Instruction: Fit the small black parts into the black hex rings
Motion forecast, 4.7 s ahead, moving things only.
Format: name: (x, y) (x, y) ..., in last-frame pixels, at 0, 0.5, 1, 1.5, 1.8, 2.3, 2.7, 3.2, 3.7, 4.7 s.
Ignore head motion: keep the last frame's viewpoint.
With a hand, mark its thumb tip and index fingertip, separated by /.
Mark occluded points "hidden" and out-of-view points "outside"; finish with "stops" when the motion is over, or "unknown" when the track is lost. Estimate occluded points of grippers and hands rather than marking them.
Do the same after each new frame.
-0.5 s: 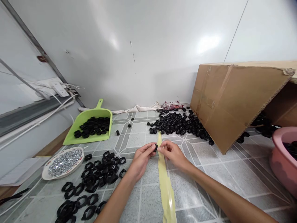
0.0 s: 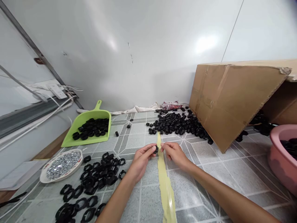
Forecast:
black hex ring with insert: (156, 149) (156, 148) (163, 156) outside hidden hidden hidden hidden hidden hidden
black hex ring: hidden hidden hidden hidden hidden (156, 174) (157, 164) (164, 170) (170, 172) (174, 176)
small black insert: hidden hidden hidden hidden hidden hidden hidden (180, 159) (178, 169) (175, 175)
left hand: (156, 147)/(157, 145) (158, 148)/(157, 144) (167, 158)/(166, 151) (143, 179)/(145, 164) (125, 177)/(126, 170) (156, 178)/(161, 171) (158, 165)/(161, 160) (169, 174)/(166, 169) (172, 178)/(176, 168) (174, 174)/(174, 174)
right hand: (160, 146)/(160, 152) (159, 146)/(159, 151) (166, 157)/(166, 161) outside outside (198, 158)/(198, 155) (180, 135)/(181, 137) (179, 162)/(177, 155) (179, 171)/(172, 166) (177, 179)/(173, 175)

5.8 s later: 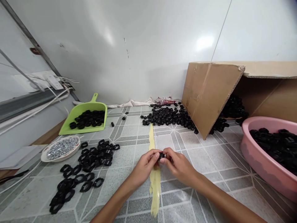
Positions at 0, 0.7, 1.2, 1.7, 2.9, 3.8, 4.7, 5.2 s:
black hex ring: (161, 156) (162, 156) (161, 159) (163, 159) (158, 152) (158, 152) (161, 155) (171, 150)
small black insert: (162, 155) (163, 155) (162, 159) (164, 159) (159, 152) (159, 152) (162, 155) (171, 150)
left hand: (161, 153)/(165, 154) (162, 155)/(162, 154) (161, 152)/(159, 161) (163, 156)/(164, 158) (159, 155)/(159, 152) (159, 151)/(158, 151) (162, 157)/(162, 155) (152, 149)/(156, 152)
right hand: (163, 159)/(163, 158) (163, 156)/(164, 162) (165, 160)/(164, 161) (164, 153)/(168, 168) (168, 149)/(172, 161) (165, 150)/(165, 159) (163, 157)/(164, 160) (173, 150)/(175, 148)

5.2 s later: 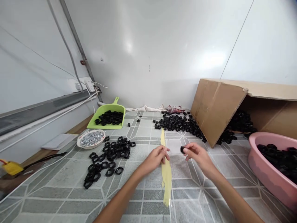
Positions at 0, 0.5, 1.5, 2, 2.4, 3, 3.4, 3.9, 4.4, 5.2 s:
black hex ring: hidden hidden (156, 144) (157, 144) (154, 166) (154, 161) (156, 154) (166, 151) (168, 150) (166, 153)
small black insert: hidden hidden (175, 125) (174, 126) (178, 143) (174, 147) (174, 148) (169, 151) (169, 149) (167, 153)
left hand: (166, 147)/(168, 152) (134, 145)/(138, 144) (161, 145)/(161, 141) (157, 139)/(159, 141) (162, 144)/(162, 149) (160, 164)/(156, 164) (163, 154)/(160, 157) (168, 149)/(166, 148) (171, 150)/(166, 149) (167, 147)/(167, 150)
right hand: (185, 149)/(186, 149) (283, 158)/(291, 161) (173, 126)/(174, 122) (171, 124)/(173, 123) (177, 144)/(178, 141) (174, 148)/(172, 145) (173, 149)/(171, 146) (169, 152)/(167, 148) (169, 152)/(168, 147) (172, 155)/(167, 149)

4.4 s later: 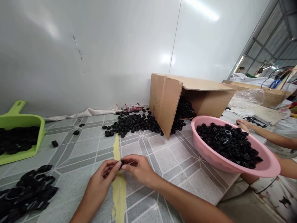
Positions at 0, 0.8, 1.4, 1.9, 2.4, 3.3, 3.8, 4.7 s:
black hex ring: (121, 164) (116, 171) (119, 167) (120, 165) (124, 166) (119, 167) stops
small black insert: (122, 163) (118, 170) (120, 166) (121, 164) (125, 166) (120, 167) stops
left hand: (122, 164)/(119, 163) (118, 162)/(120, 165) (120, 163)/(120, 173) (119, 164)/(123, 165) (121, 169)/(124, 170) (117, 165)/(120, 174) (120, 165)/(122, 173) (120, 165)/(122, 176)
right hand: (121, 168)/(120, 161) (125, 171)/(116, 166) (122, 168)/(119, 163) (127, 158)/(125, 170) (125, 164)/(127, 176) (122, 167)/(122, 163) (123, 165)/(128, 169) (122, 171)/(125, 174)

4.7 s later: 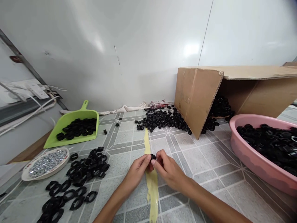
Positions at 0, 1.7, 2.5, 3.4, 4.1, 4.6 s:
black hex ring: hidden (128, 156) (139, 162) (156, 163) stops
small black insert: hidden hidden (154, 133) (158, 162) (157, 160) (159, 162)
left hand: (152, 156)/(153, 166) (127, 157)/(129, 158) (141, 164)/(143, 161) (158, 164)/(160, 164) (157, 162)/(158, 160) (157, 165)/(159, 157)

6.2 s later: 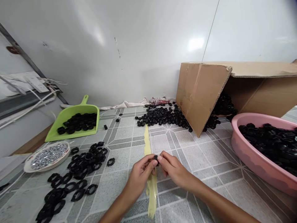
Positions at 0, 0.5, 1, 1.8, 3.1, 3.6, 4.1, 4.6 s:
black hex ring: (155, 159) (155, 162) (157, 165) (295, 167) hidden hidden hidden hidden
small black insert: (156, 158) (156, 162) (158, 165) (295, 167) hidden hidden hidden hidden
black hex ring: (111, 162) (111, 162) (111, 162) (116, 163) (148, 152) (150, 155) (148, 152) (146, 152)
small black insert: hidden hidden hidden hidden (151, 151) (152, 154) (153, 183) (151, 167)
left hand: (156, 162)/(158, 157) (156, 168)/(159, 159) (157, 172)/(160, 163) (115, 167)/(117, 165) (150, 155)/(152, 151) (149, 157)/(153, 150) (149, 155)/(150, 151) (147, 154)/(148, 151)
right hand: (158, 157)/(161, 168) (158, 156)/(158, 171) (157, 157)/(159, 173) (246, 145)/(246, 143) (153, 154)/(153, 155) (152, 152)/(153, 154) (155, 151)/(153, 154) (151, 172)/(146, 172)

